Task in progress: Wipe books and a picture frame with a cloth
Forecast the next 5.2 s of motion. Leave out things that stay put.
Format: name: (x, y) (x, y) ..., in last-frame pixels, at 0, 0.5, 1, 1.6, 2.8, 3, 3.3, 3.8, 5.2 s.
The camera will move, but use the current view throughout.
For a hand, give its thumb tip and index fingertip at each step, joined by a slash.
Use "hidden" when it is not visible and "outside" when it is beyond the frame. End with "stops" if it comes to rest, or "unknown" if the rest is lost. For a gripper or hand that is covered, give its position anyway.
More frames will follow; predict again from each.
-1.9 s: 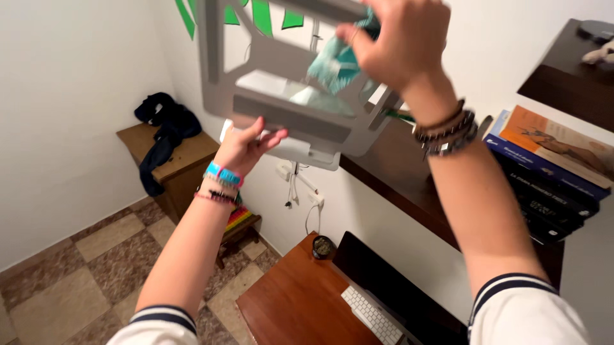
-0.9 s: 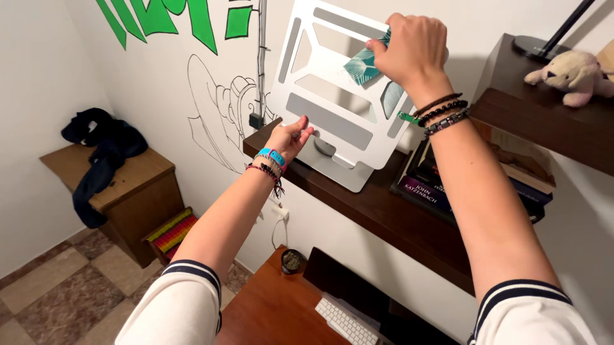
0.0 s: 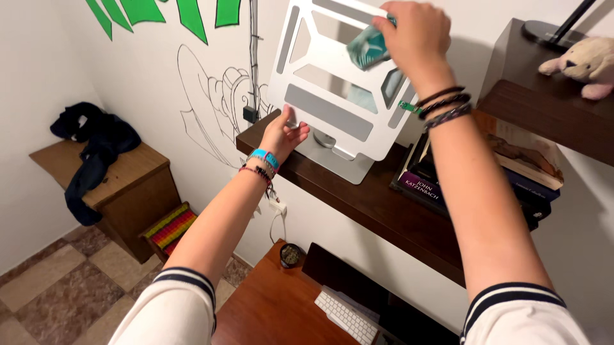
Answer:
teal leaf-patterned cloth: (369, 48) (356, 58) (335, 90) (338, 91) (345, 56) (374, 75) (392, 97) (369, 210) (436, 187)
green clothespin: (410, 107) (410, 107) (410, 107) (410, 107) (410, 107) (410, 107) (410, 107) (410, 107) (428, 125)
left hand: (287, 103)/(295, 115) (289, 114)/(294, 124) (290, 118)/(293, 123) (288, 120)/(293, 127) (287, 121)/(289, 127) (287, 121)/(289, 127) (290, 121)/(292, 126) stops
right hand: (376, 13)/(384, 5) (345, 40)/(343, 32) (321, 91)/(338, 71) (314, 81)/(331, 50) (343, 29)/outside (380, 41)/(375, 8) (407, 64)/(408, 33) (380, 157)/(369, 152) (426, 122)/(435, 115)

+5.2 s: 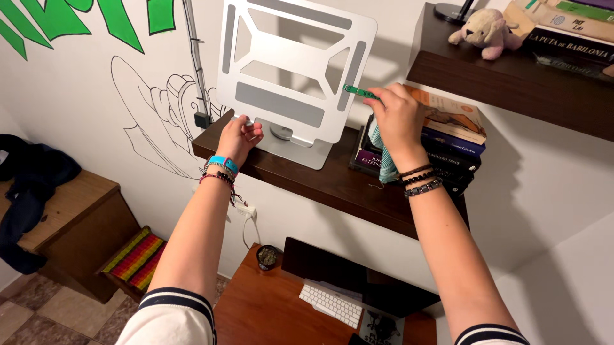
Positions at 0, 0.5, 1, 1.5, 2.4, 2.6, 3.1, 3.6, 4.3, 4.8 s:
teal leaf-patterned cloth: (383, 153) (365, 158) (391, 195) (389, 222) (343, 79) (334, 96) (309, 117) (277, 137) (240, 112) (223, 100)
green clothespin: (362, 92) (358, 91) (363, 138) (356, 181) (354, 177) stops
left hand: (244, 115)/(247, 118) (244, 114)/(246, 118) (243, 114)/(244, 116) (242, 114)/(244, 118) (240, 114)/(243, 119) (241, 115)/(243, 120) (244, 115)/(244, 117) (226, 109)/(249, 117) (221, 108)/(240, 113) (210, 111)/(243, 120)
right hand: (364, 97)/(371, 89) (372, 82)/(365, 100) (377, 130)/(377, 143) (363, 182)/(374, 175) (334, 61)/(352, 18) (325, 90)/(340, 55) (309, 141)/(301, 131) (285, 138)/(295, 140) (249, 114)/(253, 115) (230, 102)/(231, 98)

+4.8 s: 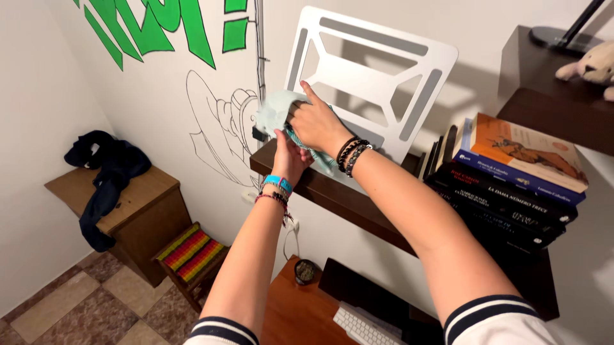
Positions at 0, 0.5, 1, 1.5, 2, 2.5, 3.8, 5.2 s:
silver laptop stand: (363, 96) (359, 88) (359, 97) (376, 103) (367, 110) (380, 139) stops
teal leaf-patterned cloth: (286, 120) (294, 106) (300, 92) (338, 90) (391, 118) (370, 184) (364, 302) (352, 310)
green clothespin: (421, 217) (421, 217) (421, 217) (421, 217) (421, 217) hidden (409, 197) (413, 176)
left hand: (272, 128)/(301, 139) (274, 123)/(300, 126) (268, 126)/(294, 132) (276, 128)/(297, 145) (292, 130)/(301, 139) (288, 149)/(286, 146) (376, 308)/(366, 296) (372, 308)/(369, 303)
right hand: (292, 122)/(294, 117) (275, 78)/(275, 45) (303, 45)/(294, 21) (365, 43)/(351, 26) (437, 87)/(423, 71) (404, 183)/(377, 189) (425, 205)/(424, 199) (423, 210)/(426, 207)

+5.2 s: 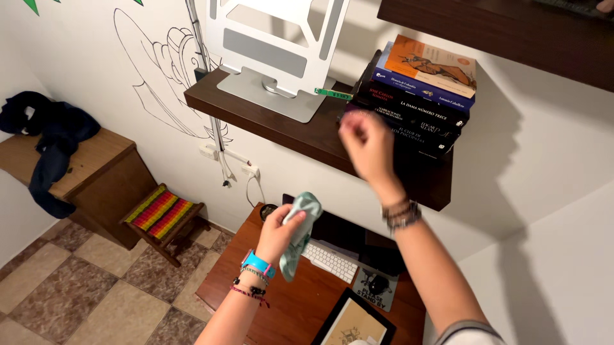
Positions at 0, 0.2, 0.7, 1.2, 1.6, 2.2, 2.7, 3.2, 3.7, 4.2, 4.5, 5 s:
teal leaf-patterned cloth: (301, 230) (313, 247) (352, 272) (373, 320) (378, 341) outside (382, 333) (360, 339) (360, 339) outside outside (400, 335)
black-framed bicycle drawing: (354, 323) (354, 323) (354, 323) (354, 323) (354, 323) (354, 323) (354, 323) (364, 334) (355, 343) outside outside (392, 337)
left hand: (308, 217)/(306, 214) (325, 242)/(323, 233) (354, 261)/(347, 256) (392, 295)/(400, 273) (375, 342)/(375, 332) (368, 335)/(369, 332) (379, 328)/(383, 325) outside/(340, 337) (329, 344)/(319, 337) outside outside (369, 337)/(355, 317)
right hand: (344, 125)/(346, 122) (316, 231)/(309, 209) (362, 283)/(367, 270) (398, 297)/(403, 295) (413, 337)/(413, 332) outside outside outside outside outside outside outside

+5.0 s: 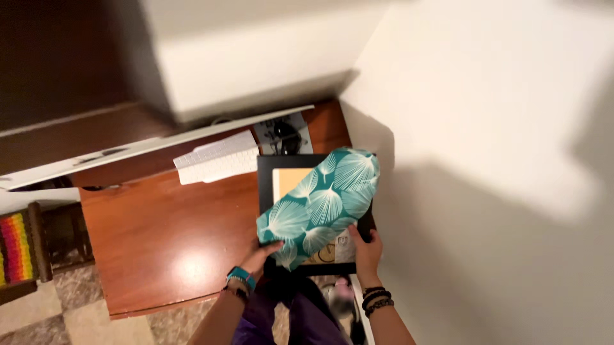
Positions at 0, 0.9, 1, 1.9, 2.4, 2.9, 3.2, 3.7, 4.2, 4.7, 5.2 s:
teal leaf-patterned cloth: (321, 206) (291, 203) (287, 202) (103, 308) outside outside (15, 323) (113, 318) (32, 343) outside outside
black-framed bicycle drawing: (315, 215) (289, 185) (292, 174) (173, 227) (124, 273) (120, 246) (111, 269) (38, 298) outside (1, 280) (66, 251)
left hand: (290, 242)/(268, 222) (166, 240)/(223, 222) (164, 243)/(222, 225) outside outside outside outside outside outside outside outside
right hand: (350, 226)/(367, 231) (341, 216)/(359, 207) (340, 215)/(361, 202) (102, 326)/(125, 215) outside outside outside outside outside outside outside

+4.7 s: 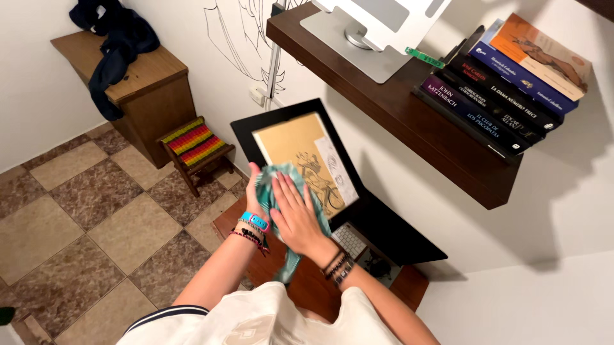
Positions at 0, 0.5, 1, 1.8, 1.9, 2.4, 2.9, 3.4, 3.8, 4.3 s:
teal leaf-patterned cloth: (286, 206) (290, 196) (297, 192) (298, 208) (298, 208) (333, 192) (363, 210) (364, 184) (368, 146) (416, 143)
black-framed bicycle drawing: (300, 171) (322, 186) (313, 178) (305, 170) (300, 168) (278, 164) (276, 148) (313, 69) outside outside
left hand: (253, 164)/(283, 167) (258, 172)/(292, 170) (266, 162)/(289, 163) (247, 153)/(274, 153) (246, 152)/(274, 152) (219, 152)/(247, 152) (196, 144)/(230, 137) (271, 119)/(268, 107) (262, 8)/(259, 30) outside
right hand: (268, 210)/(270, 180) (260, 149)/(256, 120) (283, 148)/(286, 121) (278, 184)/(274, 158) (283, 191)/(277, 167) (353, 178)/(339, 173) (340, 164)/(338, 159) (385, 114)/(385, 109) (390, 69)/(387, 67) (432, 54)/(432, 61)

